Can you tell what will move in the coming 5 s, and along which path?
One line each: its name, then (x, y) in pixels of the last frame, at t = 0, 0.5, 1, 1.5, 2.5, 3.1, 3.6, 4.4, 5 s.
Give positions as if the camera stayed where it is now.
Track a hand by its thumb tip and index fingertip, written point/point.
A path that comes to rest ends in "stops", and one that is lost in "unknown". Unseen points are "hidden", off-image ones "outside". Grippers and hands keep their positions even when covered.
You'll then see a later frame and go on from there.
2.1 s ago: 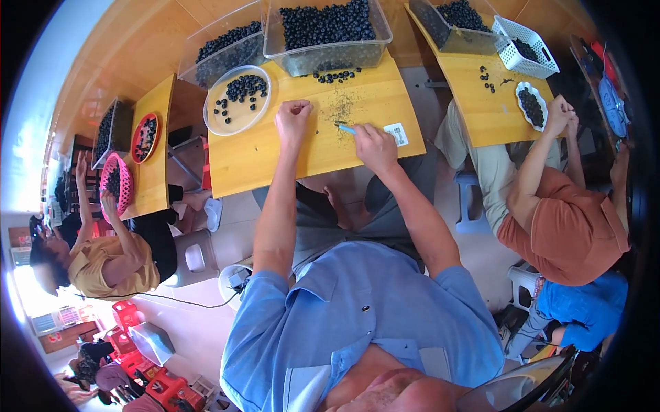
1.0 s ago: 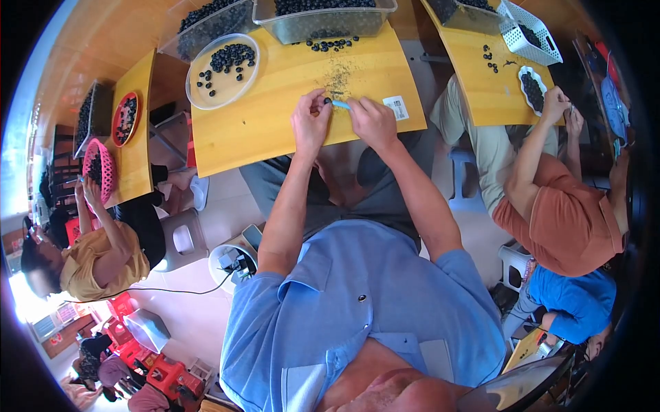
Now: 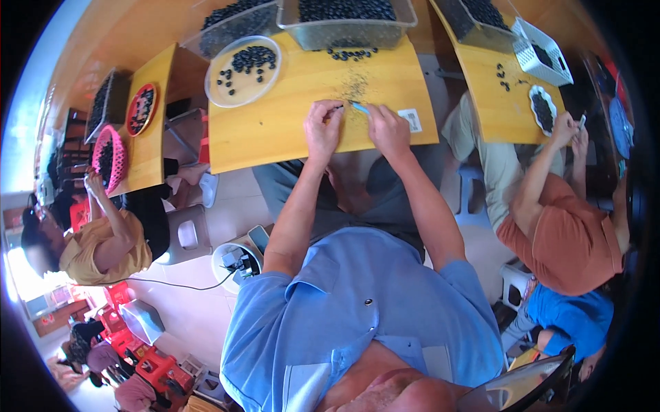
black bean: hidden hidden hidden (329, 70) (344, 110) (344, 110) (342, 109) (337, 105) (244, 65)
left hand: (339, 110)/(337, 105) (284, 59)/(279, 56) (332, 69)/(332, 62) (331, 76)/(331, 67) (345, 113)/(339, 101) (346, 114)/(339, 101) (344, 112)/(332, 101) (338, 110)/(334, 101) (246, 68)/(242, 66)

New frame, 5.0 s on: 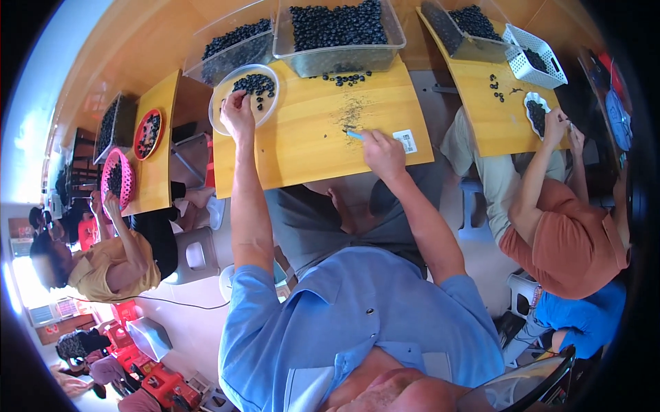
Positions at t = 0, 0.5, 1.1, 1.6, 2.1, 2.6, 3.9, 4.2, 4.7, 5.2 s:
black bean: hidden hidden (329, 101) (321, 112) (342, 127) (345, 130) (254, 111) hidden hidden hidden
left hand: (247, 96)/(244, 94) (328, 89)/(329, 80) (331, 103)/(331, 99) (326, 114)/(325, 108) (343, 132)/(335, 120) (347, 135)/(340, 121) (267, 109)/(263, 107) (291, 46)/(283, 41) (358, 70)/(372, 46) (357, 29)/(357, 11)

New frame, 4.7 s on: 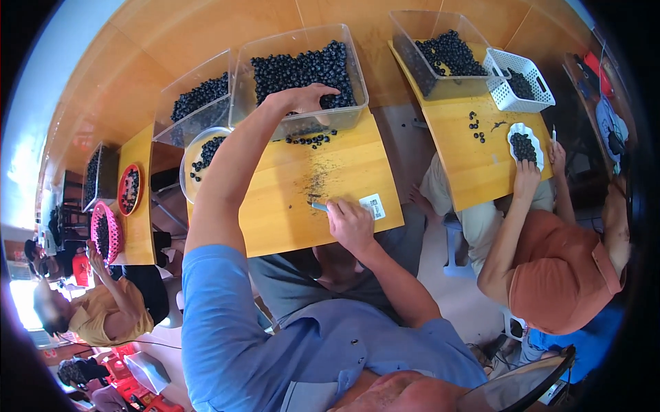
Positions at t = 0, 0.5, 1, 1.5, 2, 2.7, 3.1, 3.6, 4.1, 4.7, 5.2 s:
blue utility knife: (322, 207) (333, 197) (321, 205) (253, 217) (260, 221) (265, 220) (268, 214) (263, 213) stops
handful of black beans: hidden hidden hidden hidden hidden hidden (319, 87) (312, 59) (275, 154) (270, 158) (267, 164)
left hand: (325, 125)/(341, 94) (317, 85)/(316, 64) (328, 210)/(331, 205) (252, 216)/(253, 211) (259, 220)/(259, 217) (264, 219)/(262, 216) (267, 215)/(265, 213) (262, 211)/(262, 211) stops
right hand: (332, 209)/(332, 204) (337, 206)/(336, 193) (326, 210)/(325, 201) (309, 119)/(306, 67) (321, 82)/(326, 55) (313, 116)/(307, 87) (318, 99)/(311, 87) (306, 74)/(303, 71) (272, 162)/(268, 161) (266, 171)/(264, 164) (266, 187)/(262, 169)

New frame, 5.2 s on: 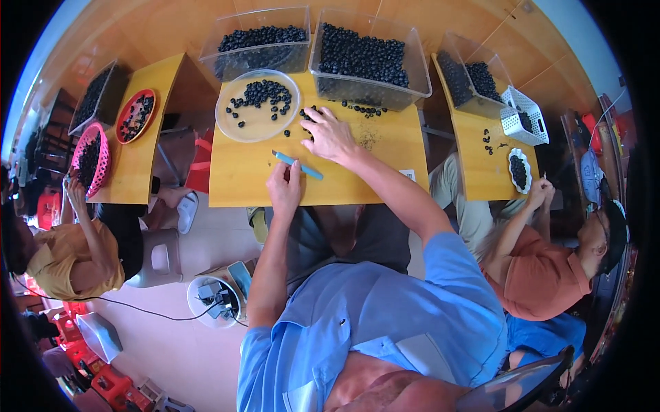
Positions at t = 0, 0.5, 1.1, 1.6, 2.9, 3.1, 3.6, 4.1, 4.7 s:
handful of black beans: hidden hidden hidden hidden (384, 59) (385, 52) (340, 111) (323, 124) (325, 120)
right hand: (306, 141)/(305, 123) (320, 116)/(309, 73) (333, 66)/(334, 39) (329, 84)/(326, 57) (378, 69)/(374, 60) (371, 58)/(370, 49) (329, 116)/(326, 108) (318, 121)/(314, 114) (321, 137)/(312, 122)

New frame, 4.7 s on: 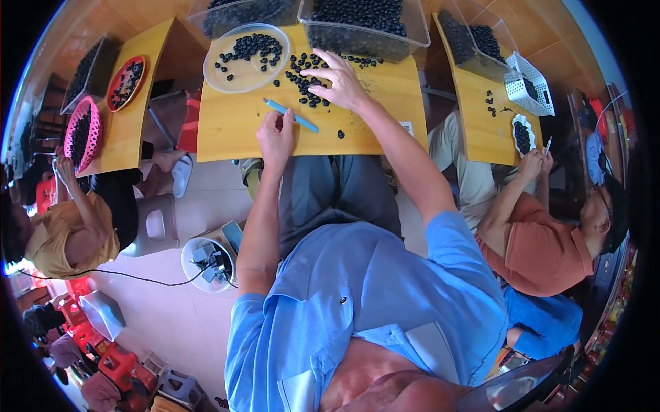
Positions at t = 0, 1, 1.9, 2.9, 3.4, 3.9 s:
handful of black beans: hidden hidden (347, 30) (379, 10) (311, 69) (300, 81)
right hand: (312, 88)/(303, 73) (339, 136)/(339, 130) (348, 48)/(340, 25) (364, 2)/(363, 3) (305, 68)/(304, 66) (294, 85)/(294, 79)

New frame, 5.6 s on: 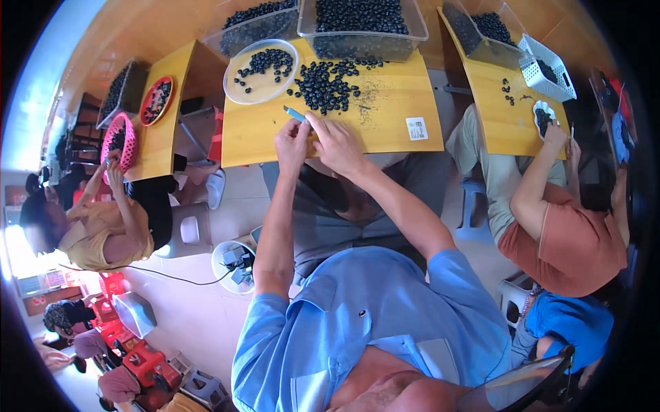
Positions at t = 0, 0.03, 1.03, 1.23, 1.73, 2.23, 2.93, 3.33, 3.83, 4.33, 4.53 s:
blue utility knife: (304, 119) (305, 119) (414, 93) (410, 94) (413, 100) (412, 91) (405, 95) (397, 96) (386, 107) (378, 105) (376, 108)
black bean: hidden hidden hidden hidden hidden hidden (321, 98) (355, 99) (358, 103) stops
left hand: (305, 121)/(306, 124) (308, 122)/(309, 125) (341, 103)/(335, 98) (332, 99)/(328, 97) (328, 104)/(323, 100) (325, 93)/(323, 92) (324, 102)/(321, 95) (355, 104)/(354, 96) (360, 108)/(356, 98) stops
right hand: (320, 137)/(310, 114) (321, 136)/(312, 113) (414, 103)/(416, 91) (410, 104)/(413, 92) (414, 108)/(415, 99) (411, 99)/(413, 91) (408, 106)/(410, 96) (397, 105)/(398, 94) (389, 114)/(390, 105) (387, 114)/(382, 104) (386, 115)/(382, 105)

